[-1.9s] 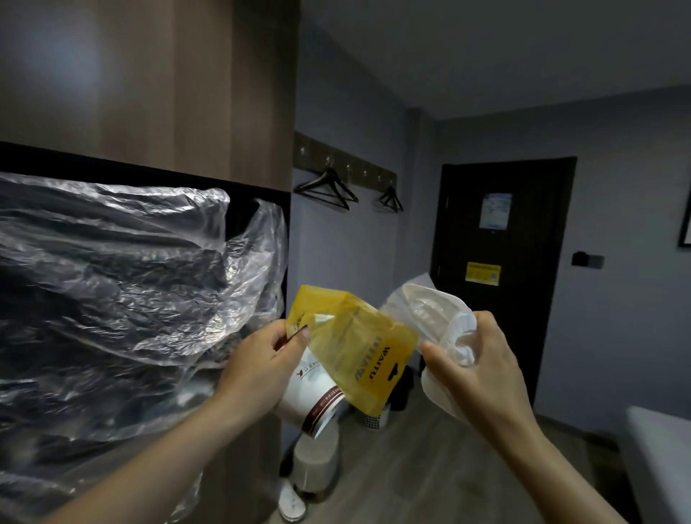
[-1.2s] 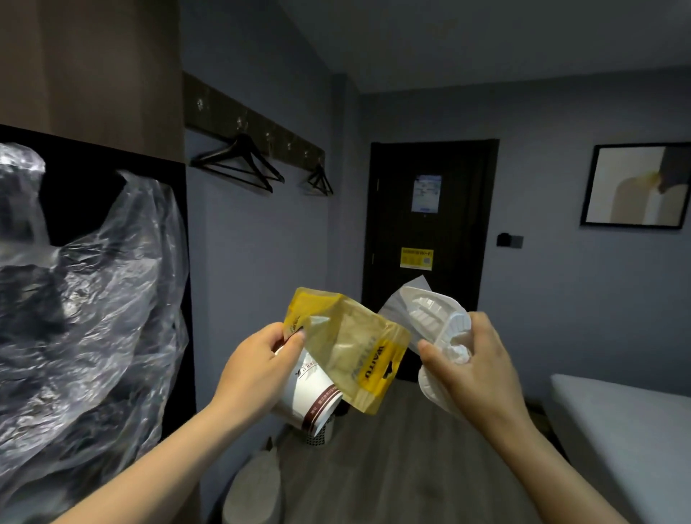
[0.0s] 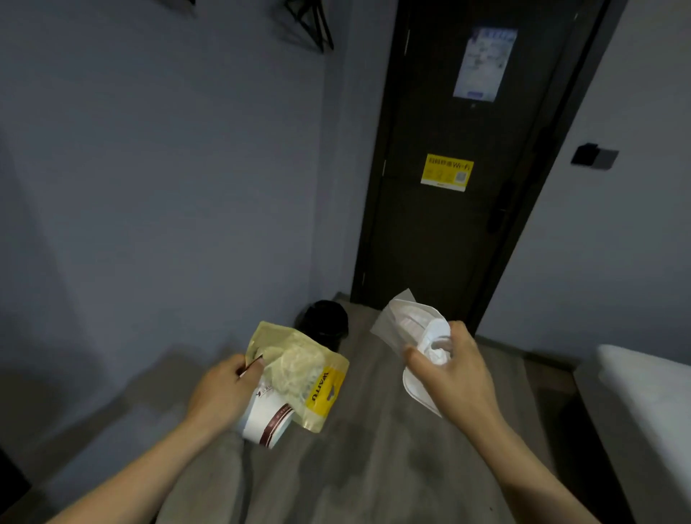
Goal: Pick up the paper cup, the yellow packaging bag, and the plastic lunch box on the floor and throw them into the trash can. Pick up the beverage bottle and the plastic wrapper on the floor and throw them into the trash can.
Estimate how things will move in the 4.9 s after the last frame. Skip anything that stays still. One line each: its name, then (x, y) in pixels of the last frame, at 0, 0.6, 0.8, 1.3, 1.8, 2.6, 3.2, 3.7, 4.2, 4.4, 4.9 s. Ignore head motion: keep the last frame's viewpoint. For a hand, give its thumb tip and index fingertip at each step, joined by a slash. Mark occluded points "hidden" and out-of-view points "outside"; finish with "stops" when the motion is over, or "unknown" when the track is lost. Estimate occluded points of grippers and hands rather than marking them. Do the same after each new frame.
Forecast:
yellow packaging bag and paper cup: (292, 378) (306, 352) (306, 348) (311, 327) (304, 318) (296, 356) (297, 362) (292, 367) stops
white plastic lunch box with clear wrap: (422, 339) (397, 302) (393, 297) (377, 282) (352, 271) (337, 311) (328, 333) (303, 351) (306, 358) stops
left hand: (260, 356)/(252, 380) (295, 318)/(293, 330) (299, 313)/(297, 324) (303, 293)/(303, 299) (295, 285)/(295, 288) (297, 327)/(293, 333) (297, 342)/(292, 345) (285, 360)/(283, 360) (281, 355)/(280, 356) (282, 353)/(280, 354) (283, 319)/(279, 321)
right hand: (409, 348)/(430, 335) (386, 296)/(399, 294) (384, 288)/(395, 289) (367, 275)/(377, 274) (344, 261)/(353, 263) (330, 304)/(335, 303) (321, 325)/(326, 324) (296, 343)/(298, 337) (300, 345)/(296, 342) (302, 343)/(300, 342) (302, 311)/(293, 311)

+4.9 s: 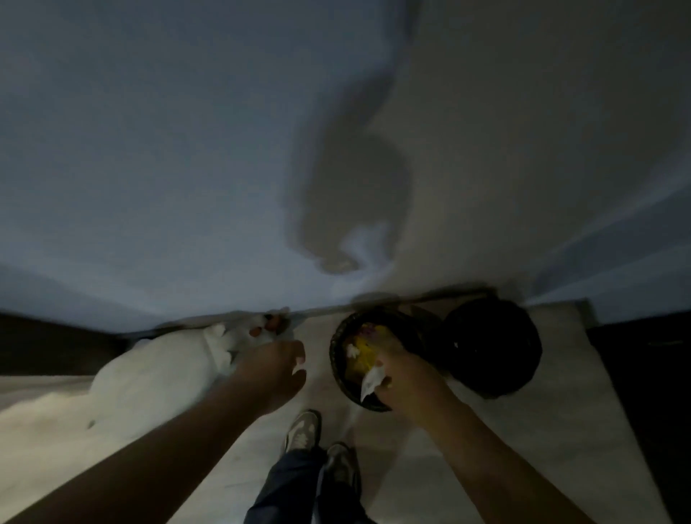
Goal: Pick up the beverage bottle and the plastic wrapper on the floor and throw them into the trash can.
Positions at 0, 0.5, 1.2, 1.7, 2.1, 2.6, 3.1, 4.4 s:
left hand: (305, 366)/(307, 354) outside/(23, 480) unknown
right hand: (375, 379)/(375, 347) (203, 467)/(183, 405) unknown

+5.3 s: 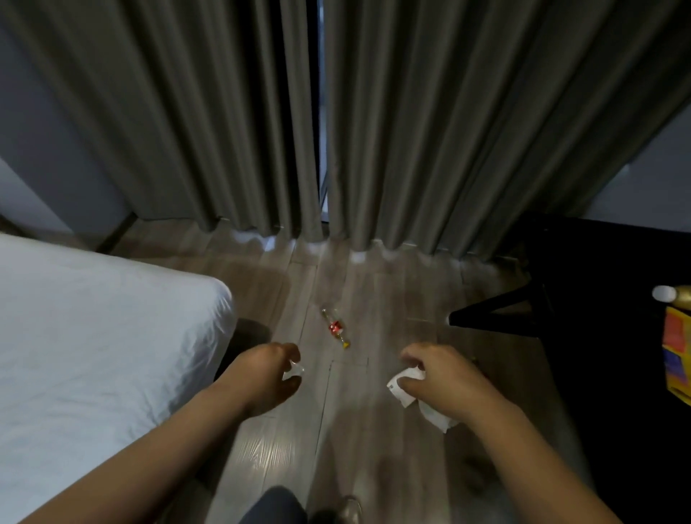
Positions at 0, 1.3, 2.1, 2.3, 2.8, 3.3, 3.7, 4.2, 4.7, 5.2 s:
clear plastic wrapper with white label: (294, 370) (294, 370) (294, 380) (295, 379) (316, 348) (341, 335) (342, 339) (363, 351) (392, 364) (391, 363)
plastic bottle with red label and yellow cap: (336, 328) (336, 328) (336, 328) (336, 328) (336, 328) (338, 326) (342, 330) (359, 348) (393, 359) (393, 360)
white plastic bag with green print: (439, 415) (439, 415) (439, 415) (439, 415) (439, 415) (439, 415) (439, 415) (439, 415) (439, 415) (453, 426)
left hand: (303, 377)/(303, 358) (305, 346)/(302, 340) (300, 375)/(293, 358) (302, 374)/(296, 357) (316, 352)/(312, 342) (340, 336)/(340, 320) (347, 336)/(344, 321) (368, 349)/(362, 338) (402, 360)/(396, 355) (402, 360)/(397, 355)
right hand: (399, 374)/(397, 351) (349, 334)/(349, 328) (331, 359)/(327, 353) (335, 359)/(332, 355) (345, 359)/(341, 352) (358, 349)/(356, 341) (367, 352)/(365, 345) (385, 359)/(387, 356) (412, 382)/(426, 368) (418, 386)/(432, 383)

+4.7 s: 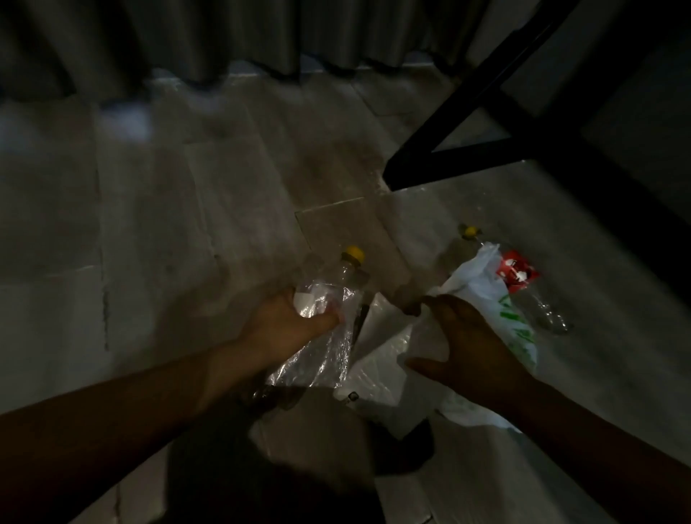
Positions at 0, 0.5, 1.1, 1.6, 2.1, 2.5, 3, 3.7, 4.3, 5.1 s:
clear plastic wrapper with white label: (316, 340) (315, 339) (353, 329) (360, 320) (349, 326) (312, 334) (313, 345) (324, 343) (350, 334) (361, 346)
plastic bottle with red label and yellow cap: (313, 324) (313, 326) (352, 314) (353, 310) (340, 318) (306, 320) (293, 344) (296, 346) (306, 347) (295, 330)
plastic bottle with red label and yellow cap: (520, 277) (520, 277) (516, 280) (496, 291) (509, 283) (481, 294) (461, 294) (462, 300) (461, 308) (466, 315)
white padded mailer: (391, 364) (398, 395) stops
white plastic bag with green print: (488, 324) (527, 403) (503, 440) stops
left hand: (345, 312)/(319, 307) (344, 315)/(318, 305) (380, 306)/(353, 300) (385, 299)/(357, 291) (375, 303)/(353, 299) (333, 318)/(303, 292) (338, 337)/(289, 288) (328, 344)/(318, 304) (364, 367)/(340, 306) (373, 377)/(349, 334)
right hand: (402, 362)/(416, 300) (416, 360)/(443, 329) (504, 312)/(535, 283) (485, 297)/(507, 277) (493, 296)/(518, 263) (467, 305)/(489, 281) (445, 314)/(463, 293) (449, 315)/(466, 285) (451, 322)/(467, 292) (459, 332)/(482, 302)

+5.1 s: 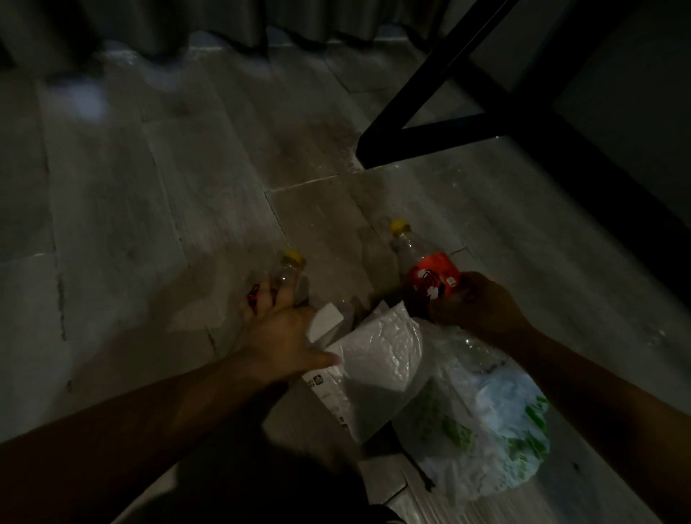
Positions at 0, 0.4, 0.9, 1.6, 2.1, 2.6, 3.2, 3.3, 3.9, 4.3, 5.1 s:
clear plastic wrapper with white label: (333, 324) (310, 325) (294, 338) (294, 338) (294, 338) (294, 338) hidden hidden hidden hidden hidden
plastic bottle with red label and yellow cap: (265, 311) (259, 316) (245, 309) (238, 311) (133, 164) hidden hidden hidden hidden hidden hidden
plastic bottle with red label and yellow cap: (438, 290) (430, 287) (433, 284) (437, 275) (365, 118) hidden hidden hidden hidden hidden hidden
left hand: (343, 354)/(320, 313) (314, 296)/(303, 291) (274, 315)/(275, 293) (264, 301)/(228, 258) (173, 136)/(143, 118) unknown
right hand: (430, 305)/(453, 275) (419, 299)/(441, 270) (420, 299)/(441, 265) (422, 286)/(443, 258) (341, 127)/(366, 103) unknown

